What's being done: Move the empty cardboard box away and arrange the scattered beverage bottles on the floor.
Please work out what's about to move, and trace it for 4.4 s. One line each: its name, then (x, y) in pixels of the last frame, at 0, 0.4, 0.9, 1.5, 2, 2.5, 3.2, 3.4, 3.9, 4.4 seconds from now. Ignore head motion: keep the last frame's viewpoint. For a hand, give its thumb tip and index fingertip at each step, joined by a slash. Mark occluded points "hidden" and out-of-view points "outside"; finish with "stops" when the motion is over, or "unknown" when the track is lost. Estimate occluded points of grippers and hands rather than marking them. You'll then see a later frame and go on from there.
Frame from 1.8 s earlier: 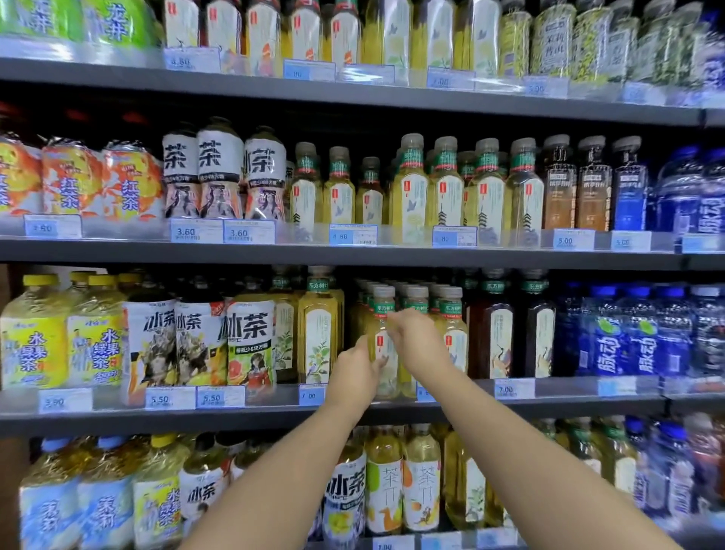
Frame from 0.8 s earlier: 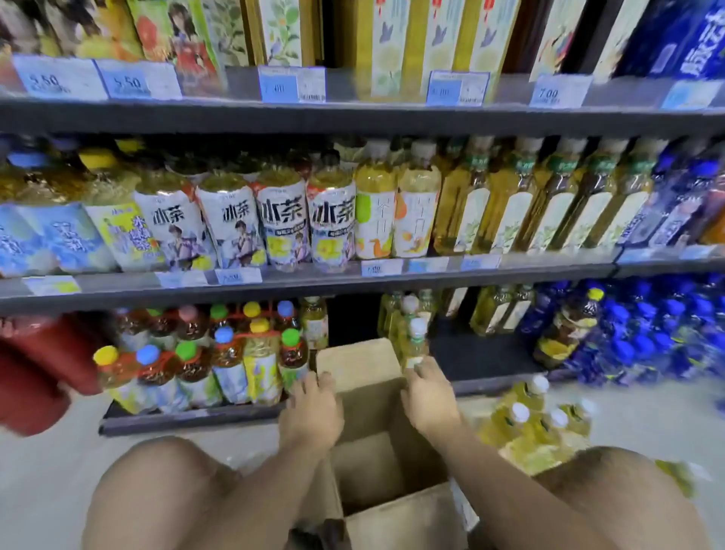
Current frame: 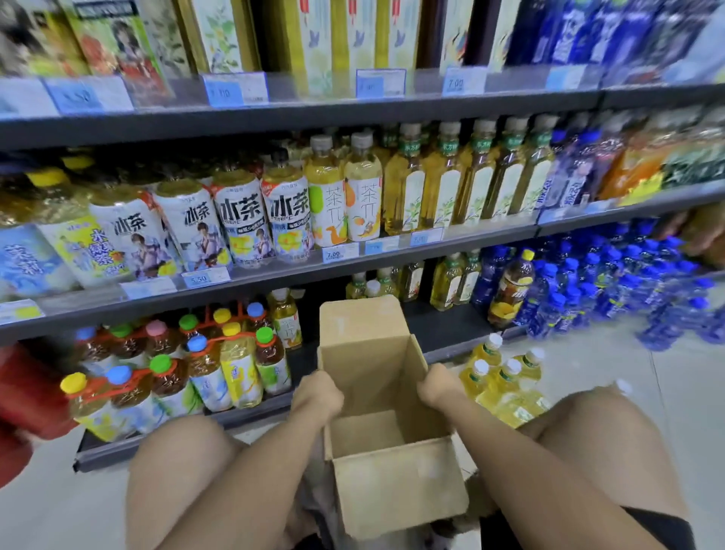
open cardboard box: (383, 414) (465, 380) outside outside outside outside outside outside hidden hidden
left hand: (328, 395)/(323, 393) (389, 341)/(390, 336) (614, 235)/(586, 219) outside outside outside (608, 369)/(609, 360) (534, 346)/(528, 346) (488, 363)/(486, 352) (474, 334)/(470, 330)
right hand: (426, 381)/(426, 382) (519, 353)/(521, 351) outside outside outside outside (691, 415)/(693, 393) (576, 374)/(577, 357) (498, 340)/(497, 330) (490, 340)/(494, 330)

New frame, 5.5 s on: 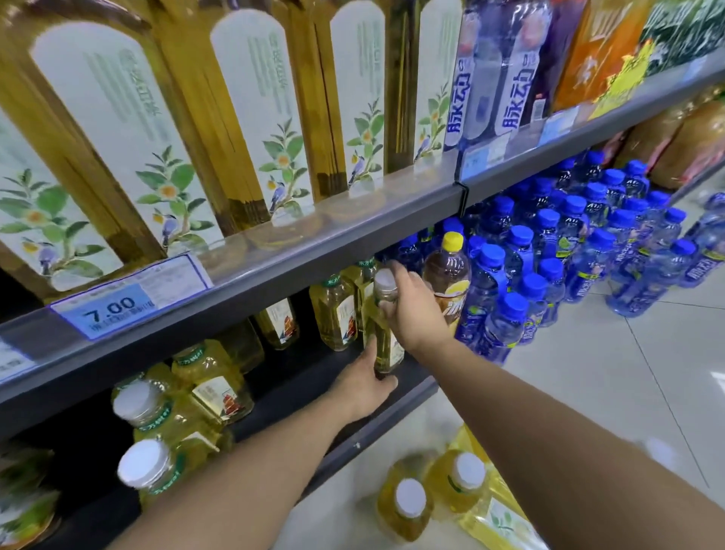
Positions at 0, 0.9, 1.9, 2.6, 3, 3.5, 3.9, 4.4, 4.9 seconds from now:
yellow tea bottle with white cap: (384, 323) (386, 307) (389, 303) stops
yellow tea bottle with red-picture label: (404, 502) (404, 502) (392, 457) (350, 341) (354, 323) stops
yellow tea bottle with leaf label: (457, 481) (457, 481) (457, 481) (457, 481) (457, 481) (464, 489) (457, 473) (338, 436) (284, 397)
yellow tea bottle with leaf label: (490, 432) (490, 432) (490, 432) (490, 432) (490, 432) (485, 433) (488, 438) (380, 396) (330, 395)
left hand: (396, 375)/(375, 331) (370, 377)/(376, 341) (390, 497)/(372, 424) (363, 356)/(334, 340) (360, 349)/(344, 346) (481, 520)/(477, 457) (466, 486)/(446, 455) (332, 412)/(302, 397) (271, 377)/(265, 351)
right hand: (387, 304)/(391, 262) (396, 342)/(400, 340) (377, 441)/(403, 426) (343, 314)/(362, 308) (443, 378)/(444, 366) (483, 431)/(495, 412) (487, 428)/(505, 408) (375, 386)/(382, 352) (316, 369)/(314, 341)

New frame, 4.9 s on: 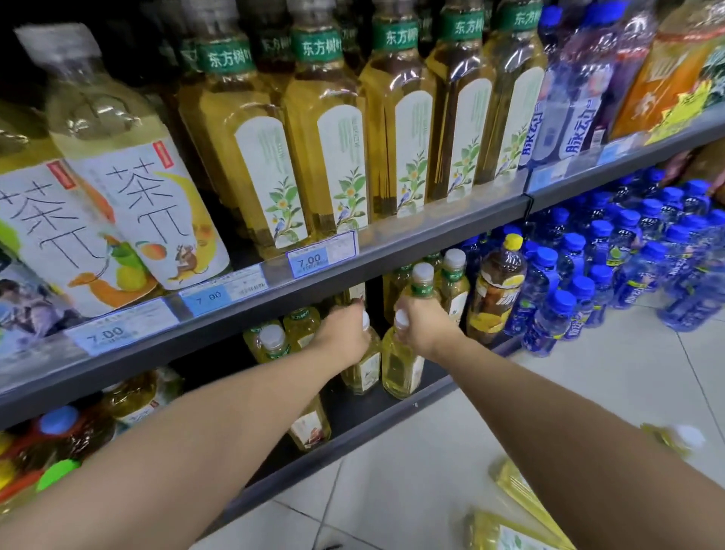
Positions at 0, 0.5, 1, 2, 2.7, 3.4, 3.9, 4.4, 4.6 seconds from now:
yellow tea bottle with leaf label: (361, 357) (348, 337) (335, 310) (331, 315) (332, 308) stops
yellow tea bottle with leaf label: (402, 356) (380, 323) (373, 309) (370, 302) (367, 295) stops
yellow tea bottle with leaf label: (515, 535) (515, 535) (515, 535) (515, 535) (515, 535) outside (488, 546) (444, 427) (397, 368)
yellow tea bottle with leaf label: outside outside outside outside outside outside outside (503, 464) (453, 378)
left hand: (367, 331)/(362, 313) (359, 293)/(356, 287) (359, 340)/(371, 308) (355, 384)/(358, 344) (518, 478)/(517, 455) outside/(559, 530) outside/(500, 513) (462, 464)/(428, 407) (421, 399)/(375, 365)
right hand: (399, 330)/(397, 310) (381, 286)/(377, 283) (395, 324)/(377, 284) (391, 362)/(379, 324) (646, 502)/(622, 448) outside outside (515, 459)/(526, 438) (470, 377)/(466, 350)

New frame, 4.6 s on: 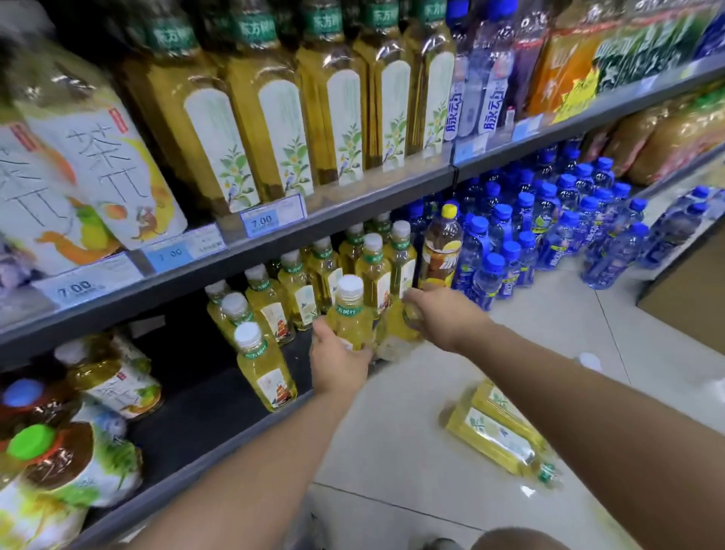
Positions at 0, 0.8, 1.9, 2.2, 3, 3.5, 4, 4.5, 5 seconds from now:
yellow tea bottle with leaf label: (349, 321) (323, 324) (312, 305) stops
yellow tea bottle with leaf label: (398, 327) (349, 298) (345, 286) stops
yellow tea bottle with red-picture label: outside outside outside outside outside outside outside outside (428, 406)
yellow tea bottle with red-picture label: outside outside outside outside outside outside outside outside (486, 429)
left hand: (371, 345)/(330, 320) (347, 329)/(304, 316) (327, 324)/(300, 318) (325, 327)/(299, 318) (331, 334)/(315, 333) (500, 459)/(497, 442) outside outside/(547, 535) (449, 443)/(406, 403)
right hand: (409, 321)/(407, 300) (347, 296)/(350, 254) (337, 310)/(359, 297) (332, 299)/(355, 293) (360, 321)/(367, 304) (552, 468)/(554, 444) outside outside (465, 444)/(496, 409)

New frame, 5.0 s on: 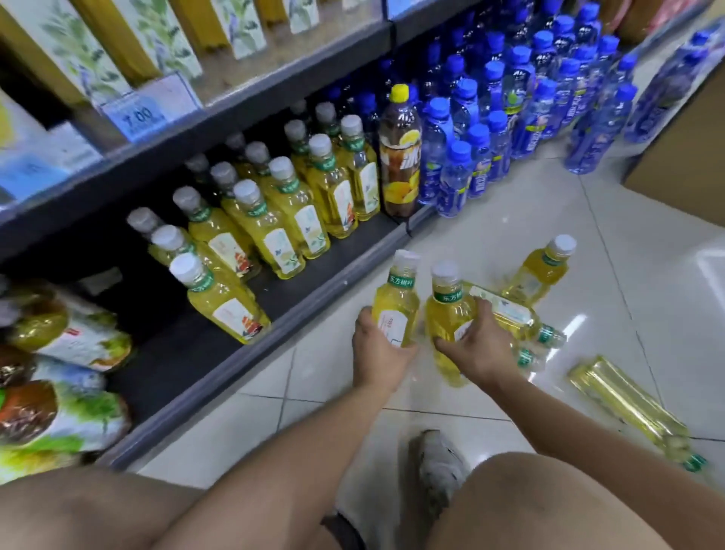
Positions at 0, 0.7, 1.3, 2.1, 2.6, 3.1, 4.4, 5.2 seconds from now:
yellow tea bottle with red-picture label: (394, 312) (306, 210) (332, 191) (352, 203) stops
yellow tea bottle with red-picture label: (451, 323) (341, 177) (375, 184) stops
yellow tea bottle with leaf label: (477, 334) (477, 334) (477, 334) (477, 334) (477, 334) (478, 332) (438, 357) (339, 286)
yellow tea bottle with green neck band: (634, 411) hidden hidden hidden hidden (635, 398) (537, 379) (424, 285)
left hand: (419, 344)/(374, 313) (343, 234)/(289, 223) (365, 207)/(314, 205) (369, 228)/(347, 236) (474, 308)/(471, 301) (495, 355)/(505, 331) (453, 375)/(431, 339) (364, 307)/(324, 296)
right hand: (434, 341)/(465, 303) (331, 206)/(353, 166) (372, 206)/(393, 204) (414, 263)/(407, 268) (539, 319)/(537, 333) (650, 432)/(652, 407) (533, 358)/(533, 383) (397, 299)/(435, 274)

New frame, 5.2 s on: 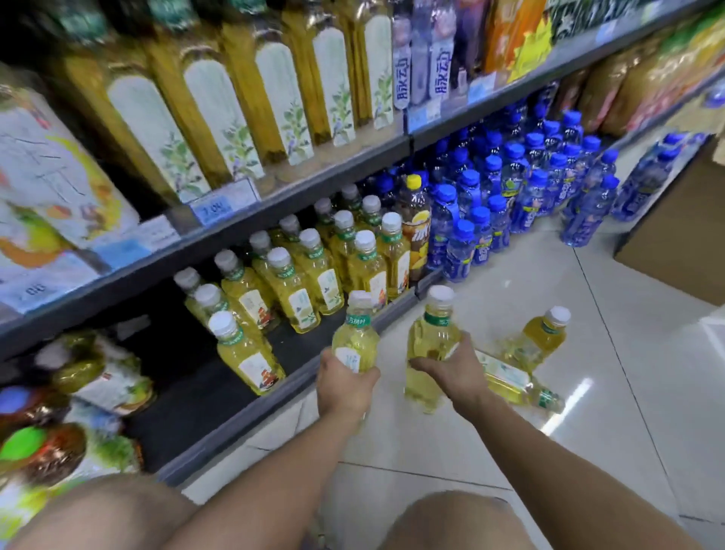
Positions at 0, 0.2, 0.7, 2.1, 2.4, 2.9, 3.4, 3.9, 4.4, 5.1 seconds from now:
yellow tea bottle with leaf label: (355, 346) (317, 304) (297, 309) (311, 316) stops
yellow tea bottle with green neck band: (433, 349) (368, 305) (338, 288) stops
yellow tea bottle with leaf label: (512, 380) (512, 380) (512, 380) (512, 380) (512, 380) (503, 381) (447, 378) (284, 344) (266, 325) (266, 318)
left hand: (378, 367)/(341, 355) (342, 323)/(300, 314) (325, 307)/(285, 311) (351, 349)/(346, 348) (449, 382)/(445, 377) (485, 381)/(494, 358) (433, 416)/(420, 376) (273, 377)/(256, 359) (239, 333)/(213, 314) (253, 367)/(231, 362)
right hand: (408, 362)/(443, 340) (344, 326)/(377, 291) (329, 308)/(338, 286) (383, 348)/(392, 349) (490, 395)/(495, 395) (519, 411)/(518, 409) (454, 344)/(441, 366) (260, 329)/(287, 331) (248, 322)/(259, 304) (278, 351)/(285, 363)

